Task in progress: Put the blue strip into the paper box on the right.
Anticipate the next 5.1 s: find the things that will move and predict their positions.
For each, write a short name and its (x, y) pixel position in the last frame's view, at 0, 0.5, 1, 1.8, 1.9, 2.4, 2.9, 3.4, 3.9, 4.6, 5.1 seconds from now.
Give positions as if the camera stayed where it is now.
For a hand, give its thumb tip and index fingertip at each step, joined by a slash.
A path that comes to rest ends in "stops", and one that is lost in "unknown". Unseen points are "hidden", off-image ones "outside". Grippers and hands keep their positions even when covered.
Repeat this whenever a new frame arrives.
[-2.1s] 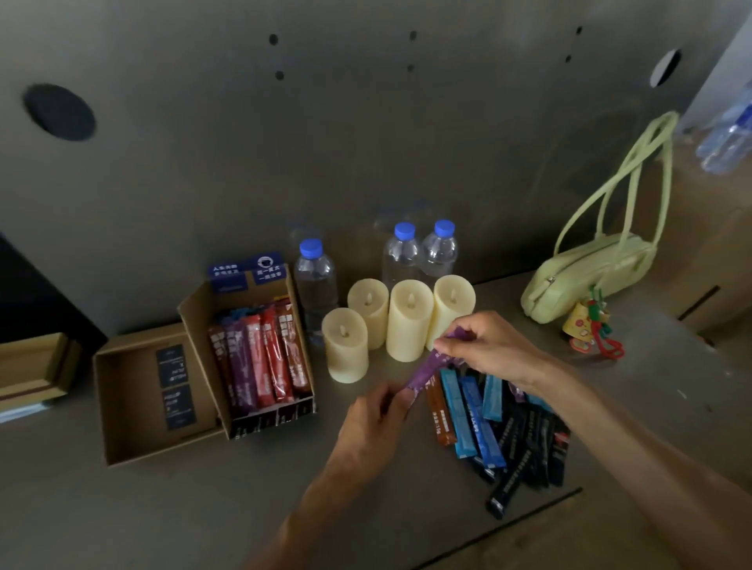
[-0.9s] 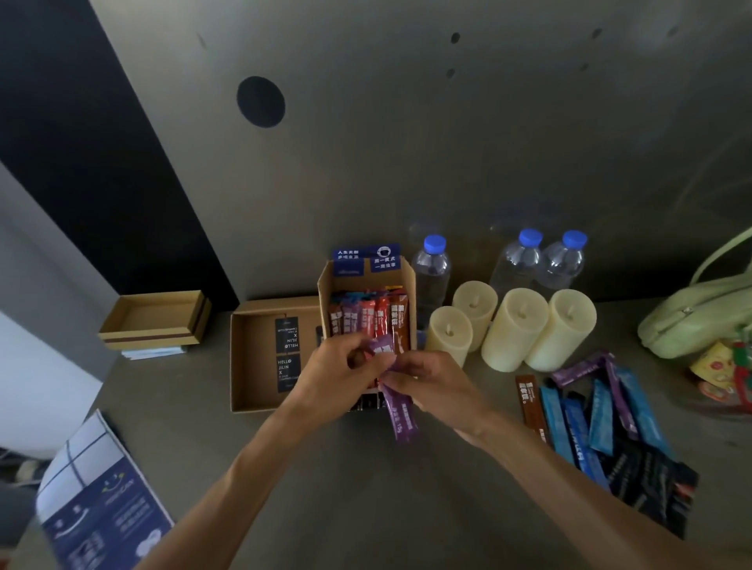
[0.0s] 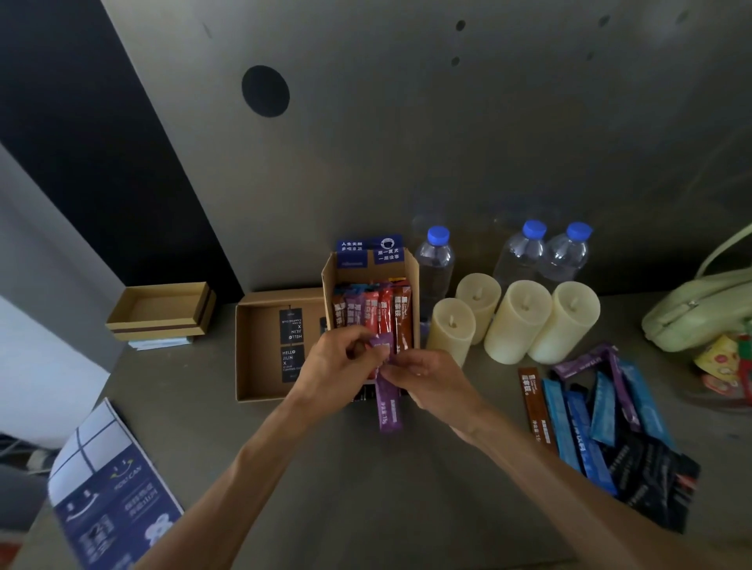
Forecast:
purple stick packet: (387, 385) (385, 371) (393, 336) (390, 325) stops
brown stick packet: (537, 408) (537, 408) (537, 408) (537, 408) (537, 408) (537, 408) (540, 409) (530, 391) (450, 371) (354, 341) (343, 334)
left hand: (384, 347)/(384, 346) (377, 333)/(377, 340) (392, 337)/(392, 349) (397, 369)/(389, 309) (390, 364)/(391, 306) (426, 359)/(425, 329) (506, 408)/(499, 414) (504, 380)/(496, 379) (443, 343)/(443, 346) (329, 324)/(328, 335) (329, 320)/(328, 332)
right hand: (381, 367)/(374, 364) (386, 396)/(385, 392) (402, 372)/(403, 385) (418, 373)/(426, 387) (418, 373)/(425, 385) (439, 376)/(449, 389) (538, 402)/(555, 404) (527, 394)/(541, 407) (451, 396)/(451, 395) (362, 361)/(361, 363) (354, 354)/(353, 358)

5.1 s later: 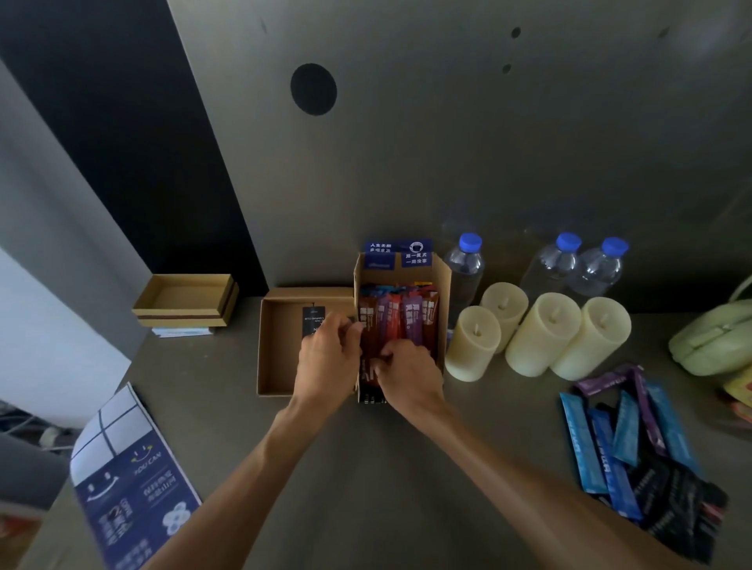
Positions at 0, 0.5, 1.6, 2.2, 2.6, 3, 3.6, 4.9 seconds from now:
light blue stick packet: (583, 443) (583, 443) (576, 414) (565, 418) (536, 397) (428, 338) stops
left hand: (357, 321)/(355, 332) (358, 330)/(356, 343) (531, 421)/(526, 426) (551, 370)/(550, 374) (536, 391)/(532, 391) (428, 356)/(428, 344) (425, 353)/(418, 342) (424, 372)/(433, 329)
right hand: (377, 357)/(376, 360) (375, 368)/(379, 375) (587, 436)/(589, 446) (556, 437)/(575, 467) (526, 429)/(527, 434) (449, 384)/(449, 382) (443, 378)/(442, 379) (451, 388)/(443, 390)

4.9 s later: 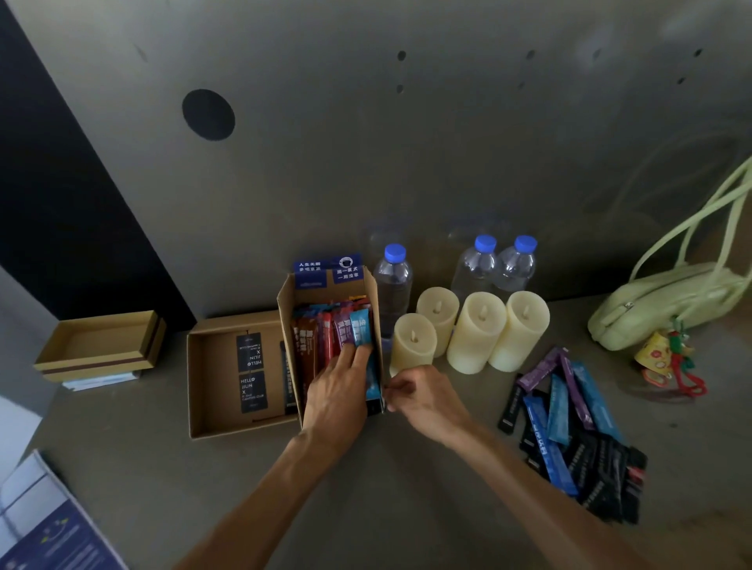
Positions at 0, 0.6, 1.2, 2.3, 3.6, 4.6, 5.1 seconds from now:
dark blue stick packet: (548, 444) (554, 437) (558, 433) (437, 368) (350, 352) (351, 345) (351, 345)
left hand: (365, 387)/(369, 342) (460, 391)/(458, 386) (507, 415)/(501, 412) (437, 375)/(435, 372) (348, 388)/(340, 329) (516, 436)/(517, 433) (539, 416)/(539, 421)
right hand: (391, 398)/(384, 402) (523, 406)/(512, 416) (551, 443)/(548, 442) (437, 403)/(437, 407) (383, 374)/(381, 374) (563, 405)/(555, 415) (551, 406)/(568, 410)

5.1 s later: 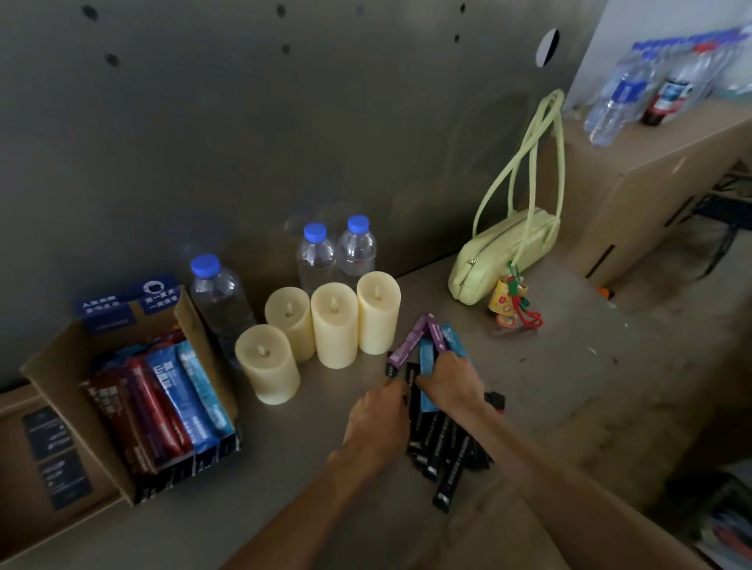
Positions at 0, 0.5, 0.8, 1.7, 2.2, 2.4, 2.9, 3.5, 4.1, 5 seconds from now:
light blue stick packet: (427, 373) (454, 372) (413, 372) (213, 432) (130, 428) (138, 424) (142, 418) (139, 408) stops
light blue stick packet: (454, 342) (454, 342) (454, 342) (454, 342) (454, 342) (454, 342) (454, 342) (454, 342) (454, 340) (417, 348)
left hand: (404, 395)/(407, 398) (421, 335)/(433, 339) (404, 322)/(402, 322) (203, 378)/(196, 403) (89, 415)/(57, 428) (101, 413)/(58, 427) (125, 400)/(65, 418) (319, 405)/(305, 415) (409, 395)/(406, 400) (420, 330)/(416, 329)
right hand: (420, 377)/(436, 375) (447, 374)/(435, 384) (421, 388)/(419, 396) (227, 445)/(229, 451) (155, 431)/(157, 432) (154, 429)/(168, 426) (155, 420)/(173, 412) (363, 372)/(375, 397) (464, 360)/(470, 353) (423, 373)/(416, 381)

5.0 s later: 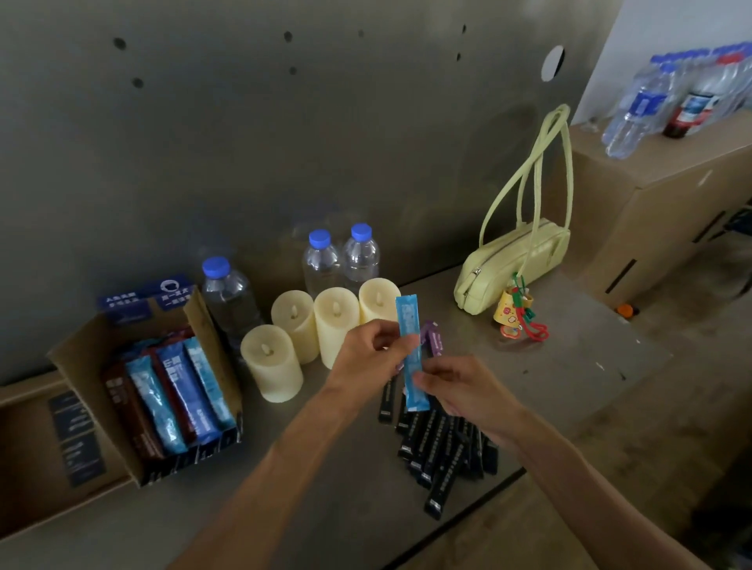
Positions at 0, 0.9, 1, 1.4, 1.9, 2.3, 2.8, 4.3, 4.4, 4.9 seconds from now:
light blue stick packet: (412, 353) (198, 393) (175, 412) (154, 391) (162, 406) (198, 389) (209, 384) stops
purple stick packet: (436, 342) (436, 342) (436, 342) (436, 342) (436, 342) (436, 342) (436, 342) (423, 357) (408, 360) (323, 352)
left hand: (415, 334)/(412, 334) (205, 398)/(214, 401) (183, 395)/(191, 408) (148, 434)/(158, 441) (154, 364)/(154, 358) (194, 358)/(180, 340) (211, 402)/(200, 345) (415, 356)/(389, 322) (401, 355)/(398, 347) (295, 382)/(294, 375)
right hand: (416, 377)/(409, 385) (190, 346)/(196, 360) (165, 364)/(171, 376) (162, 353)/(166, 362) (203, 436)/(210, 445) (219, 428)/(239, 429) (219, 420)/(241, 415) (437, 369)/(441, 366) (425, 376)/(430, 366) (347, 335)/(339, 331)

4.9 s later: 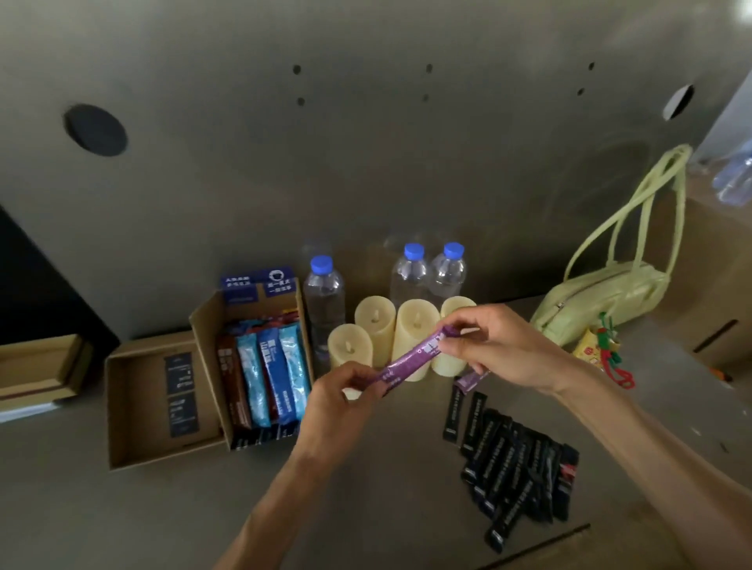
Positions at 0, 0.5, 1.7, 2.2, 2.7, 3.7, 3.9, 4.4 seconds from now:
purple stick packet: (414, 358) (319, 373) (275, 367) (280, 371) stops
purple stick packet: (471, 378) (471, 378) (471, 378) (471, 378) (481, 372) (486, 364) (465, 360) (333, 374)
left hand: (383, 382)/(384, 375) (326, 374)/(327, 376) (292, 426)/(278, 363) (317, 416)/(310, 370) (436, 423)/(445, 411) (465, 389)/(471, 393) (442, 381)/(441, 381) (317, 416)/(318, 415)
right hand: (441, 346)/(433, 341) (321, 351)/(324, 350) (284, 339)/(269, 322) (342, 363)/(338, 362) (502, 383)/(478, 375) (507, 351)/(492, 352) (485, 344)/(477, 351) (334, 347)/(333, 353)

